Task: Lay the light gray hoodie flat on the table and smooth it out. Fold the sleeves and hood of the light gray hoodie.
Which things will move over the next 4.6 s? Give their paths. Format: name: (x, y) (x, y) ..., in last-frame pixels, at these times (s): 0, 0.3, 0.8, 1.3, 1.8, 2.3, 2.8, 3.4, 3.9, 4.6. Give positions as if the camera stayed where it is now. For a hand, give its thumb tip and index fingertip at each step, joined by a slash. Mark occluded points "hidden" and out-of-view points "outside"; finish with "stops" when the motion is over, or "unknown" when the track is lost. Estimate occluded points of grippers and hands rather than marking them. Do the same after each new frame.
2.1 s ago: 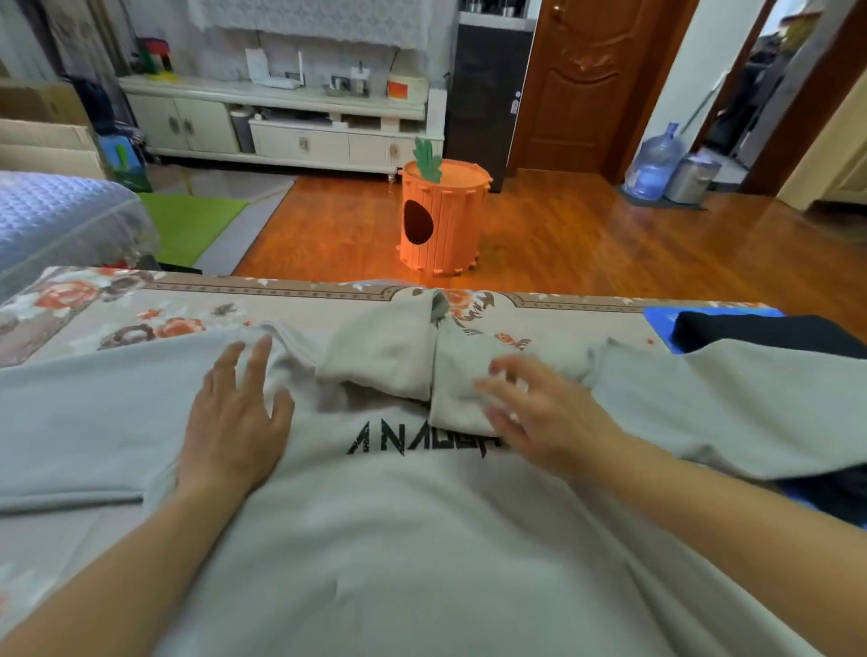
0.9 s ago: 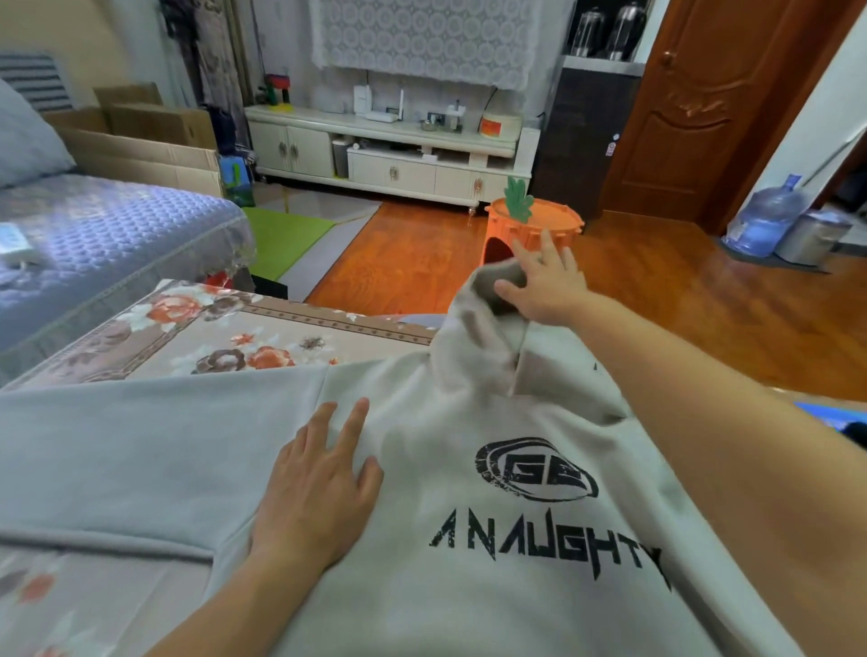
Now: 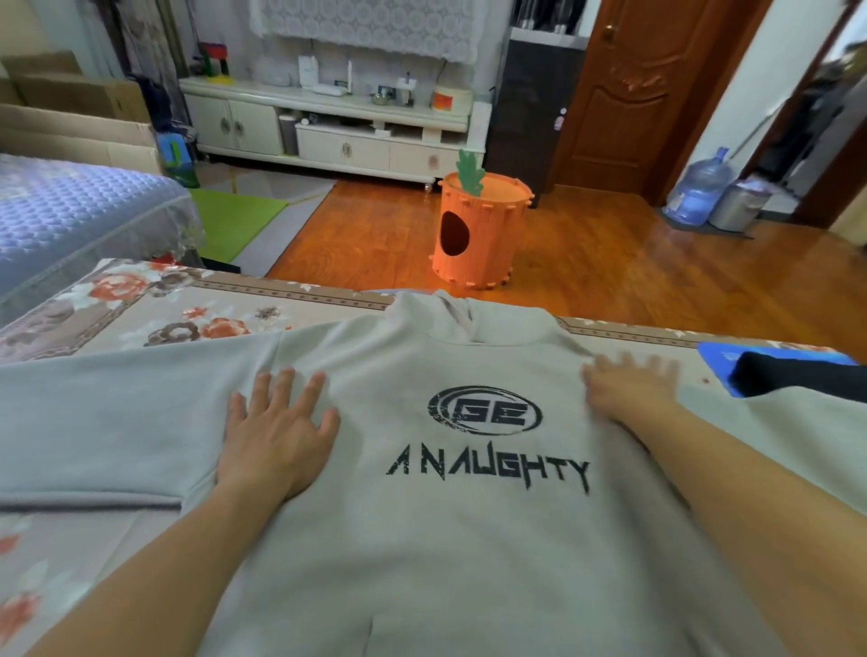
light gray hoodie: (474, 508) (483, 524) (458, 558) (458, 524) (431, 499) (368, 491) (454, 519) (423, 491) (440, 496) (470, 526)
left hand: (330, 406)/(316, 366) (270, 434)/(258, 413) (107, 506)/(112, 507) (150, 427)/(134, 437) (80, 360)/(85, 333) outside (465, 444)/(456, 392) (536, 483)/(523, 446) (553, 496)/(539, 459) (598, 582)/(569, 492)
right hand: (591, 372)/(602, 361) (663, 517)/(663, 487) (732, 555)/(732, 524) (718, 490)/(717, 481) (403, 370)/(391, 356) (285, 318)/(282, 299) (541, 405)/(537, 389) outside/(852, 433) outside (741, 495)/(750, 494)

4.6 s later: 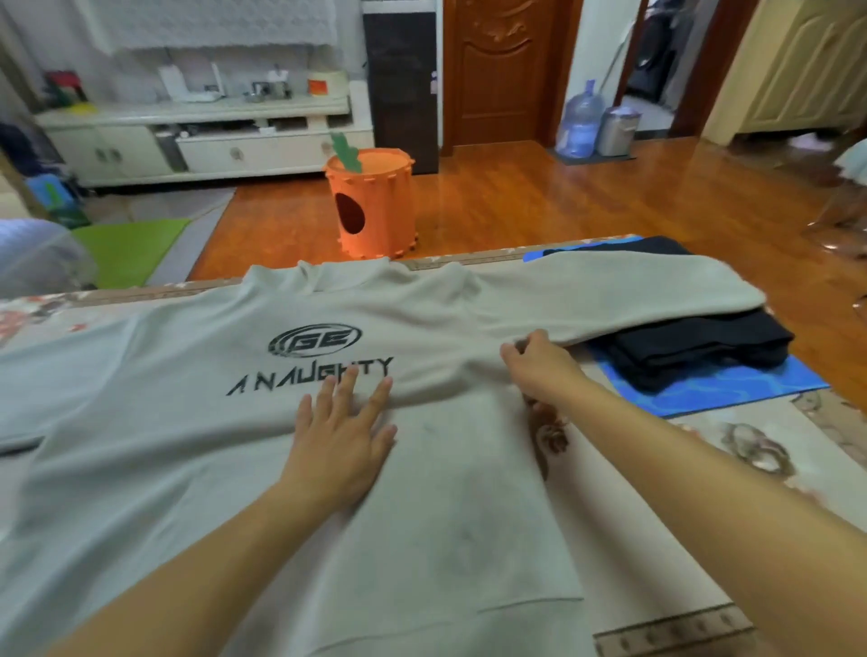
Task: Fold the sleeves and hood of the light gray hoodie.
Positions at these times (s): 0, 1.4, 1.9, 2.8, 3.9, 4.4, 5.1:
light gray hoodie: (318, 420) (282, 483) (263, 496) (340, 412) (349, 398) (320, 371) (346, 399)
left hand: (392, 423)/(382, 375) outside outside (225, 288)/(219, 284) (273, 293)/(272, 277) (239, 293)/(234, 279) (264, 292)/(262, 278)
right hand: (504, 345)/(524, 346) outside outside/(454, 652) (395, 271)/(403, 272) (361, 258)/(372, 258) (399, 304)/(375, 308) (367, 248)/(374, 249)

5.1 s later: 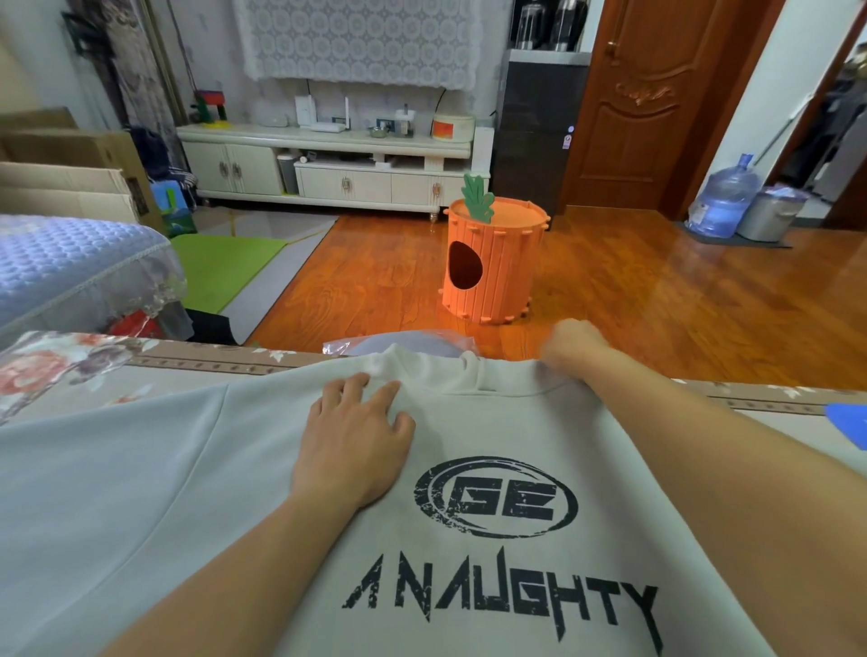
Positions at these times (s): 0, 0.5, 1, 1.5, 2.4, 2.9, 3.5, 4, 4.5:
light gray hoodie: (488, 610) (485, 576) (498, 623) (500, 649) outside outside outside outside outside
left hand: (400, 408)/(393, 375) (422, 342)/(394, 346) (381, 398)/(359, 409) (369, 472)/(373, 416) (262, 555)/(289, 526) outside (396, 386)/(414, 353) outside/(368, 579) (360, 548)/(369, 566)
right hand: (553, 351)/(554, 350) (566, 350)/(573, 368) (632, 429)/(623, 423) (519, 349)/(524, 305) outside outside (795, 460)/(785, 444) outside/(753, 633) (766, 553)/(733, 566)

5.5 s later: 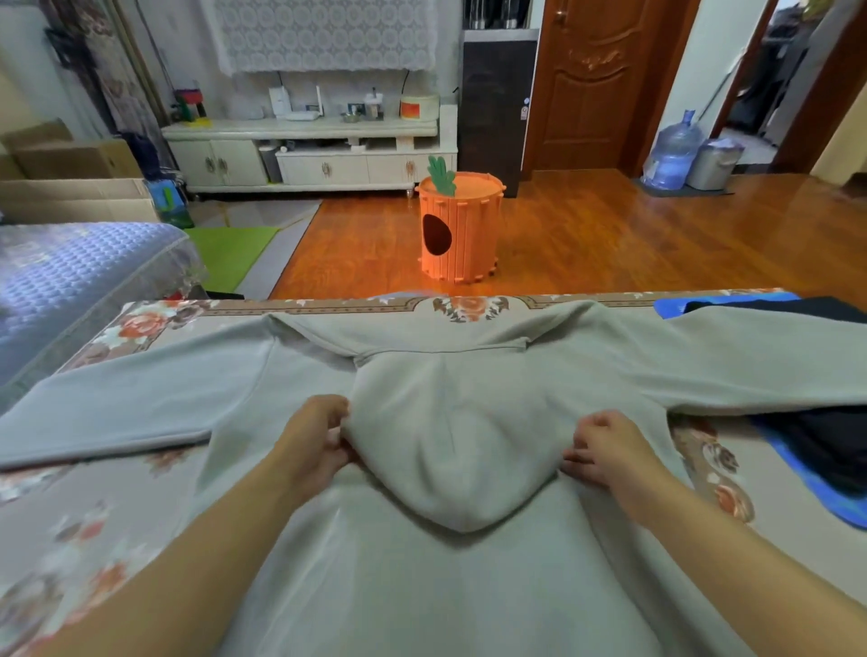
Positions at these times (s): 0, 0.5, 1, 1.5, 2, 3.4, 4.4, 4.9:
left hand: (351, 423)/(355, 410) (378, 355)/(399, 384) (365, 367)/(358, 360) (445, 501)/(434, 506) (499, 498)/(474, 483) (498, 467)/(493, 431) (475, 412)/(464, 417) (370, 368)/(347, 373)
right hand: (578, 443)/(571, 434) (510, 389)/(511, 403) (522, 380)/(529, 386) (534, 400)/(548, 400) (537, 427)/(528, 426) (532, 398)/(553, 404) (546, 379)/(540, 345) (544, 357)/(563, 366)

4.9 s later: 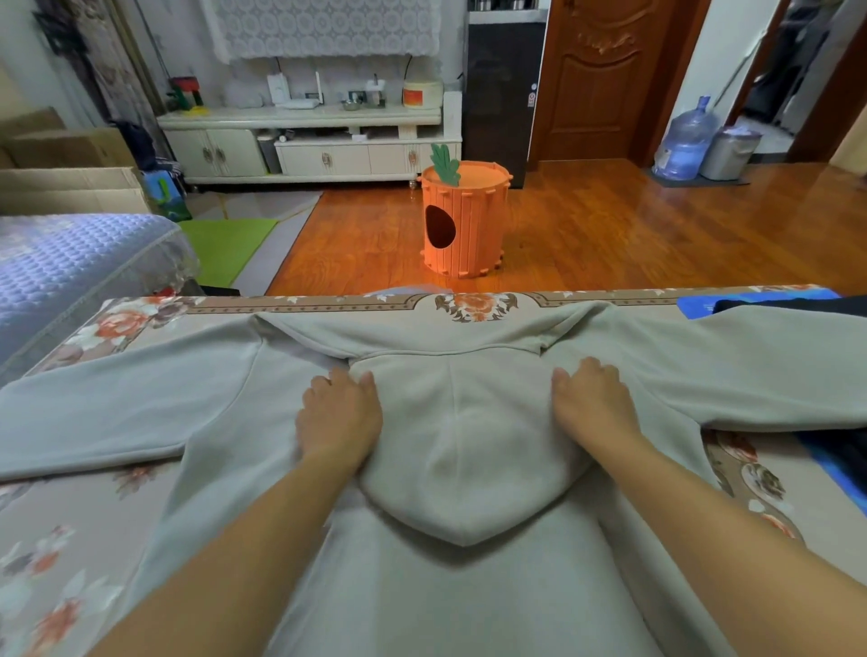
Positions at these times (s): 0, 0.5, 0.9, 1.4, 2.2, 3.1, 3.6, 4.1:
left hand: (365, 375)/(340, 379) (366, 360)/(357, 375) (379, 361)/(373, 393) (402, 367)/(377, 327) (466, 431)/(420, 468) (436, 415)/(432, 378) (434, 418)/(433, 383) (431, 428)/(430, 386)
right hand: (560, 364)/(580, 373) (530, 361)/(554, 361) (533, 384)/(547, 395) (515, 355)/(512, 303) (557, 395)/(558, 370) (537, 338)/(530, 339) (573, 344)/(560, 341) (553, 333)/(566, 314)

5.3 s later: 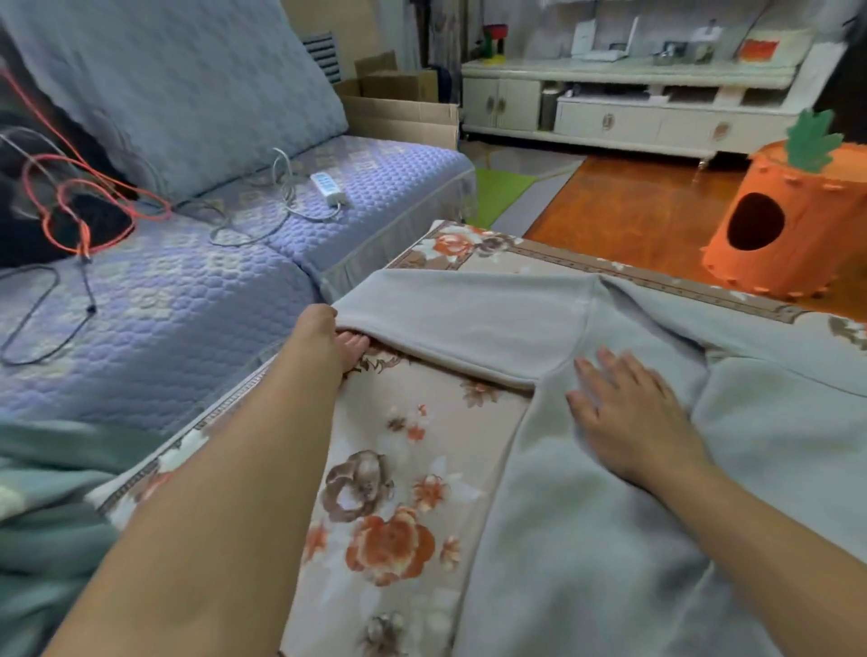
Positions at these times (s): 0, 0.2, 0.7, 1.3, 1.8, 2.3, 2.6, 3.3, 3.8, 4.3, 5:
light gray hoodie: (718, 522) (736, 522) outside outside outside outside (850, 585) outside outside (831, 602) outside
left hand: (343, 313)/(352, 322) (350, 291)/(371, 291) (795, 242)/(766, 256) (569, 398)/(582, 353) (549, 390)/(572, 348) (666, 361)/(652, 318) (674, 332)/(656, 300) (834, 475)/(797, 413) outside outside (786, 469)/(805, 519)
right hand: (577, 389)/(581, 357) (578, 392)/(582, 359) outside outside outside outside/(828, 452) (834, 533)/(812, 458) outside unknown

